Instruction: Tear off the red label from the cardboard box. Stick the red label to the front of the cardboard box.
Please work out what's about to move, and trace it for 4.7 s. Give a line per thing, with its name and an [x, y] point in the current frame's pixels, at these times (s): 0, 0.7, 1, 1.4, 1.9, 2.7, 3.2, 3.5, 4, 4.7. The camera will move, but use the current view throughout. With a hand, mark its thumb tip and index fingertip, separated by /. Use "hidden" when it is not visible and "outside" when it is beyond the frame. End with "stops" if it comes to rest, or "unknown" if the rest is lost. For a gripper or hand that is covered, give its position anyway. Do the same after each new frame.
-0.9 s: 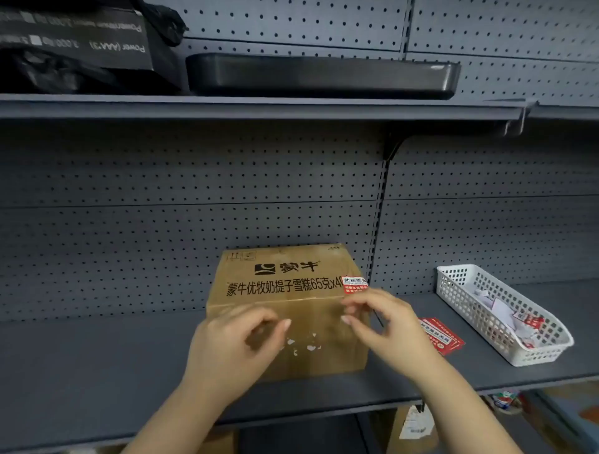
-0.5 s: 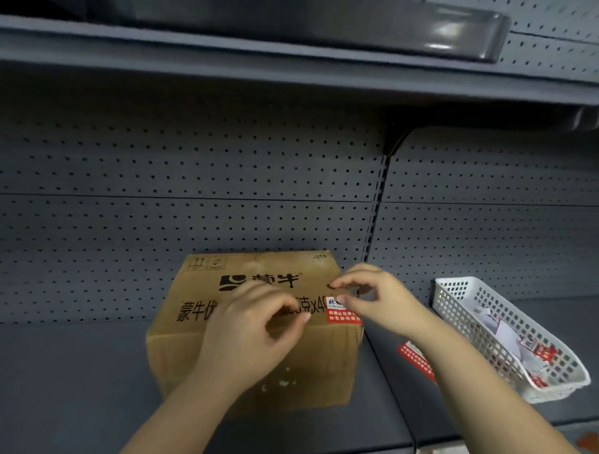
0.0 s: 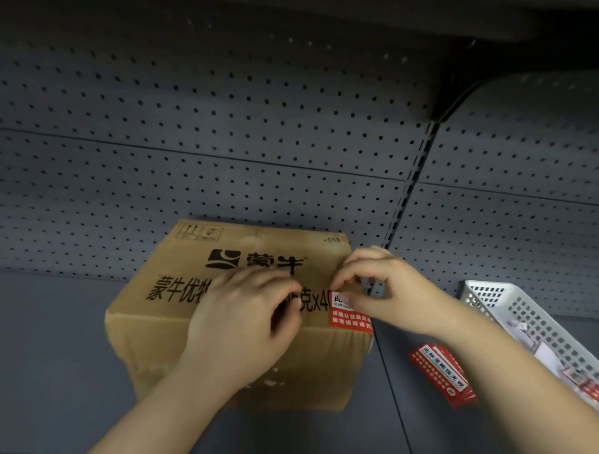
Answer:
red and white sticker label: [350, 313] [349, 315] [348, 314] [350, 315] [354, 315] [418, 342] [331, 436] outside [246, 452] [249, 391]
left hand: [293, 306]/[297, 297] [292, 307]/[295, 298] [293, 305]/[295, 299] [293, 306]/[295, 298] [294, 306]/[297, 296] [298, 304]/[302, 293] [250, 412]/[269, 383] [249, 445]/[244, 421] [233, 443]/[235, 442] [231, 384]/[212, 409]
right hand: [339, 300]/[332, 292] [333, 299]/[336, 294] [329, 298]/[330, 294] [329, 289]/[335, 295] [345, 303]/[331, 270] [421, 309]/[413, 318] [320, 442]/[332, 394] outside/[244, 411] outside/[251, 419] [272, 395]/[267, 407]

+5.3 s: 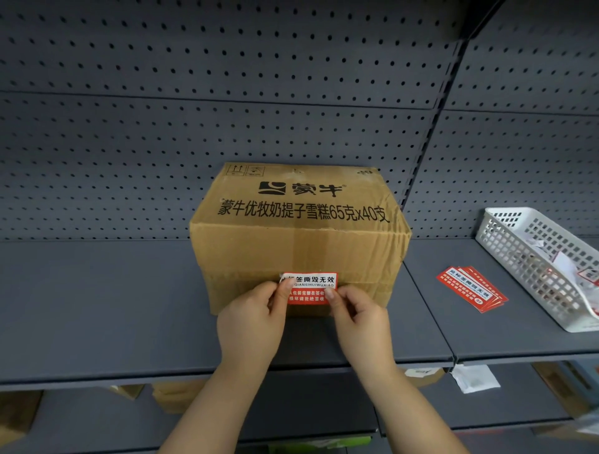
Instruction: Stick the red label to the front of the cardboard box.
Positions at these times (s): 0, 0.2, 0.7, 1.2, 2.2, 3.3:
red and white sticker label: [309, 288] [309, 283] [308, 280] stops
left hand: [292, 283]/[282, 303] [289, 277]/[281, 298] [292, 273]/[282, 292] [293, 291]/[267, 307] [281, 324]/[286, 279] [257, 330]/[268, 289]
right hand: [329, 291]/[326, 301] [329, 284]/[326, 296] [329, 279]/[329, 289] [330, 290]/[346, 311] [344, 313]/[333, 275] [381, 313]/[350, 282]

